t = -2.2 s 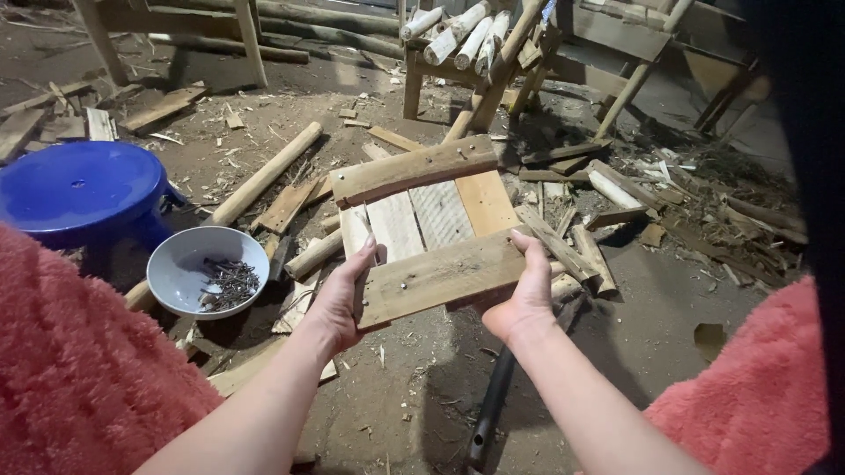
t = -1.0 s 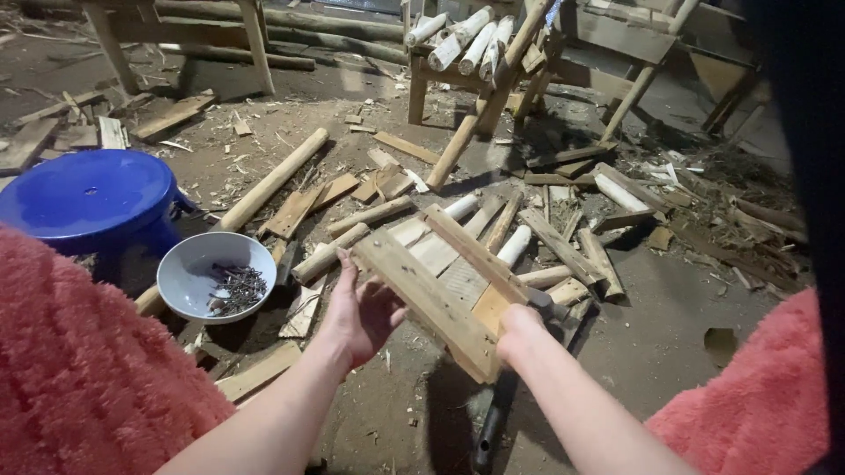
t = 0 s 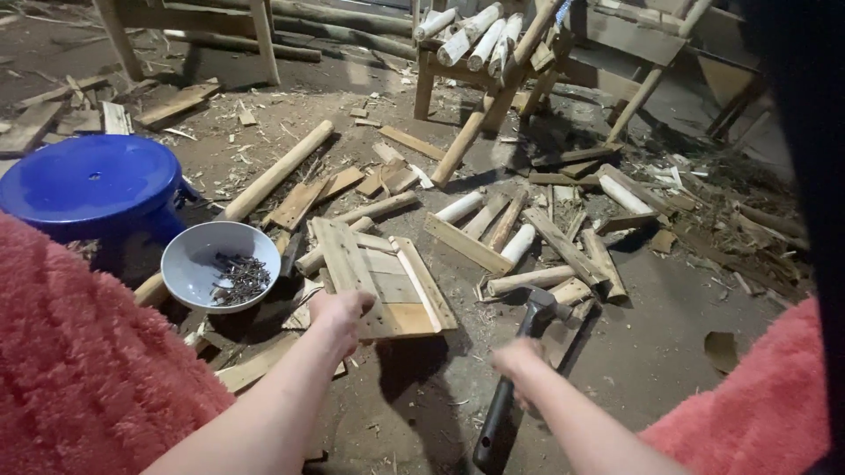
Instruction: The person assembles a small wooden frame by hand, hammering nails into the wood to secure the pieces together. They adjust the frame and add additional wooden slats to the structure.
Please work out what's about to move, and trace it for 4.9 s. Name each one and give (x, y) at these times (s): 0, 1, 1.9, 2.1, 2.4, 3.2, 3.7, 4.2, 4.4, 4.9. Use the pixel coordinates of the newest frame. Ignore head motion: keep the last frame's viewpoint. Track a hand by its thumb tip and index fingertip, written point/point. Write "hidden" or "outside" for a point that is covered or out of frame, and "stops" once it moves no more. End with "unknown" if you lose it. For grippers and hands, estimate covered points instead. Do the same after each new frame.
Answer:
black-handled claw hammer: (514, 373) (465, 348) (470, 364) (474, 336) (468, 357) (478, 339) (476, 344) (477, 344) (489, 344) (511, 373)
left hand: (368, 300)/(356, 305) (370, 293)/(352, 282) (373, 290)/(355, 278) (374, 290)/(355, 277) (373, 291)/(355, 278) (377, 294)/(362, 280) (377, 294)/(360, 276) (377, 297)/(360, 276) (368, 302)/(350, 283) (377, 312)/(376, 321)
right hand: (498, 362)/(511, 366) (450, 325)/(453, 344) (452, 328)/(456, 359) (458, 298)/(459, 328) (447, 325)/(454, 355) (457, 291)/(463, 332) (459, 303)/(459, 333) (461, 302)/(461, 331) (475, 304)/(470, 325) (500, 367)/(499, 377)

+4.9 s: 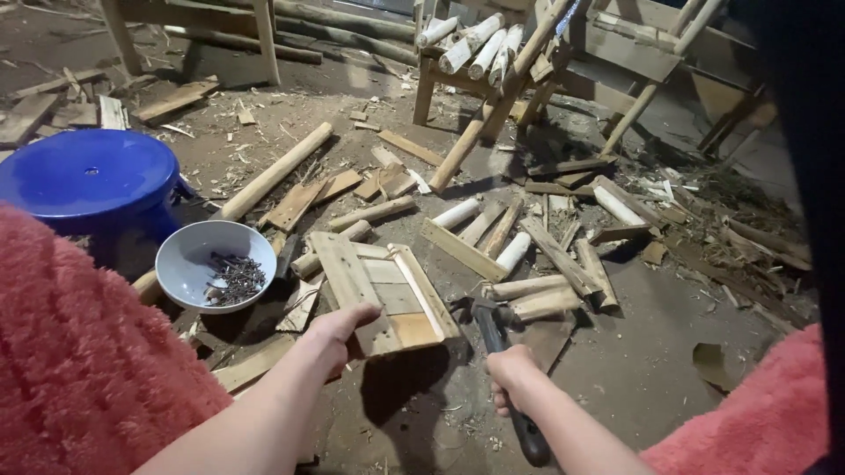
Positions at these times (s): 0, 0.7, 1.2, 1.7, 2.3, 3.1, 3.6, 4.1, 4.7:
small slatted wooden frame: (384, 294) (424, 260) (436, 266) (435, 266) (438, 268) (442, 259) (442, 261) (441, 253) (441, 263)
black-handled claw hammer: (504, 372) (505, 395) stops
left hand: (373, 311)/(371, 319) (390, 286)/(389, 285) (384, 275)/(388, 285) (383, 277)/(384, 284) (396, 278)/(393, 284) (403, 271)/(387, 263) (408, 274)/(395, 270) (396, 273)/(392, 271) (405, 263)/(399, 265)
right hand: (493, 367)/(492, 376) (518, 246)/(494, 272) (508, 230)/(494, 254) (506, 242)/(497, 260) (498, 261)/(505, 272) (509, 261)/(497, 274) (508, 274)/(494, 280) (505, 254)/(494, 267) (491, 256)/(519, 248)

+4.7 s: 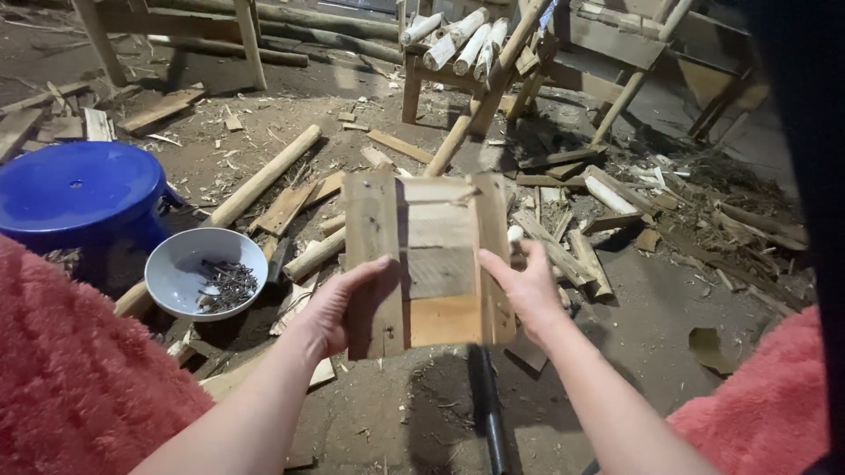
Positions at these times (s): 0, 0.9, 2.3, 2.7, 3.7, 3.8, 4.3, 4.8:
small slatted wooden frame: (429, 264) (440, 294) (406, 295) (381, 297) (403, 311) stops
black-handled claw hammer: (485, 391) (485, 391) (485, 391) (486, 376) (480, 287) (476, 300) (457, 291) (454, 278)
left hand: (391, 265)/(387, 268) (410, 290)/(396, 298) (370, 290)/(364, 306) (359, 315)/(328, 313) (394, 346)/(341, 340) (393, 348)/(335, 317) (421, 365)/(377, 302) (409, 364)/(380, 296)
right hand: (478, 254)/(507, 245) (532, 282)/(532, 290) (482, 309)/(479, 317) (483, 407)/(497, 396) (497, 336)/(499, 341) (489, 345)/(490, 351) (477, 356)/(486, 330) (486, 354)/(488, 302)

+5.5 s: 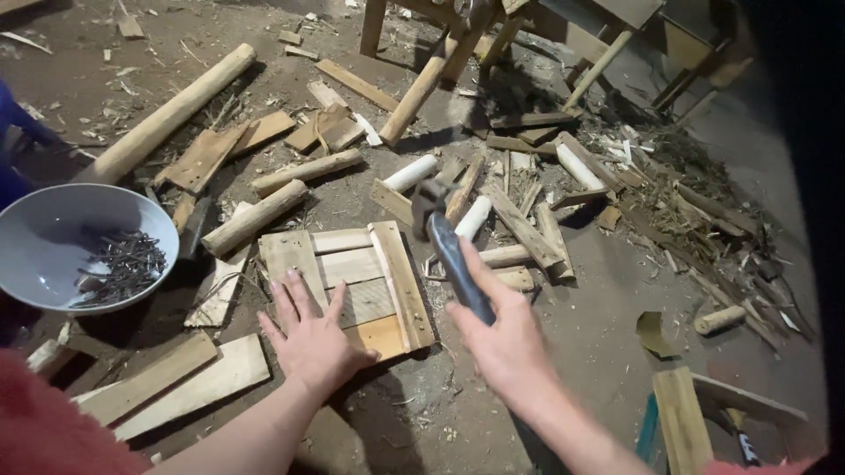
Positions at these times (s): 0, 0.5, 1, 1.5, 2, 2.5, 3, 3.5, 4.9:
black-handled claw hammer: (481, 309) (465, 313) (472, 320) (468, 349) (461, 374) (459, 373) (466, 364) (468, 364) (466, 373)
right hand: (453, 318)/(463, 244) (443, 328)/(448, 254) (457, 326)/(458, 334) (459, 349)/(467, 350) (458, 373)/(465, 364) (461, 378)/(465, 368) (463, 380)/(465, 380) (465, 384)/(466, 381) (469, 389)/(469, 378)

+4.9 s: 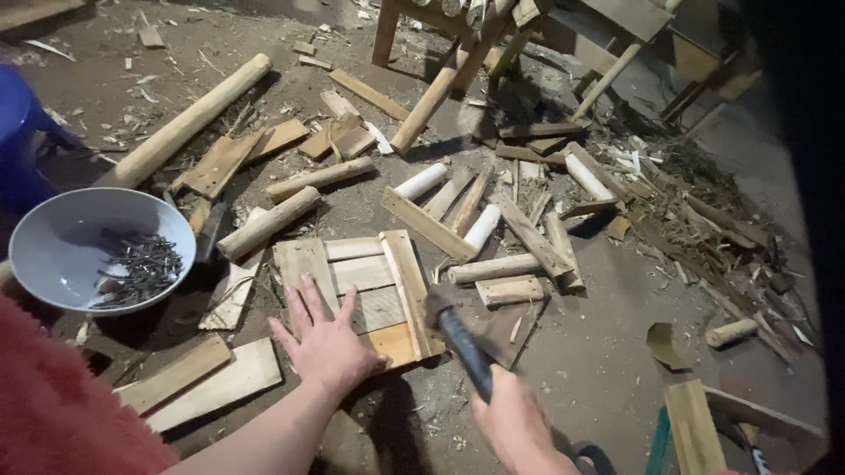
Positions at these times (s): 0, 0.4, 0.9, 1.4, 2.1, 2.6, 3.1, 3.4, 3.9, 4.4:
small slatted wooden frame: (360, 302) (360, 302) (360, 302) (362, 306) (353, 296) (349, 294) (333, 302) (333, 299) (362, 215) (390, 196)
black-handled claw hammer: (483, 377) (493, 354) (546, 367) outside stops
left hand: (384, 359)/(347, 289) (384, 358)/(347, 288) (386, 357)/(349, 286) (328, 307)/(265, 318) (265, 306)/(266, 309) (277, 291)/(275, 307) (240, 338)/(240, 323) (259, 333)/(243, 341) (238, 194)/(240, 221) (281, 175)/(288, 206)
right hand: (484, 394)/(484, 383) (484, 372)/(489, 371) (530, 375)/(543, 383) (475, 354)/(479, 337) (459, 310)/(449, 314) (433, 277)/(436, 306) (400, 302)/(396, 340) (390, 303)/(388, 324) (467, 239)/(443, 257) (465, 253)/(468, 260)

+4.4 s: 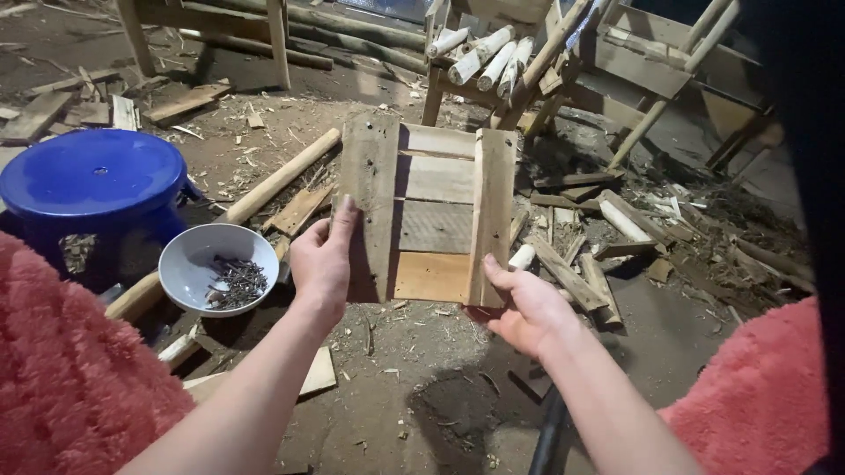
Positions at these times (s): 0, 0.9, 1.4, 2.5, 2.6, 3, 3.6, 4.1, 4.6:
small slatted wooden frame: (429, 215) (425, 218) (412, 331) (399, 365) (398, 365) (402, 361) (427, 350) stops
narrow brown wooden slat: hidden hidden hidden (230, 394) (229, 395) (192, 333) (363, 344) (317, 354) (274, 379)
wide pale wooden slat: (304, 375) (304, 375) (304, 375) (259, 406) (258, 406) (225, 346) (364, 309) (403, 348) (404, 356)
left hand: (358, 200)/(359, 224) (339, 206)/(352, 229) (338, 313)/(338, 346) (232, 410)/(228, 399) (234, 404)/(232, 404) (240, 322)/(232, 330) (349, 297)/(344, 293) (285, 308)/(294, 316) (260, 327)/(268, 328)
right hand: (485, 253)/(491, 264) (478, 257)/(488, 272) (471, 358)/(467, 370) (455, 379)/(458, 390) (457, 369)/(458, 381) (458, 370)/(463, 382) (391, 368)/(381, 366) (419, 385)/(414, 393) (422, 400)/(416, 403)

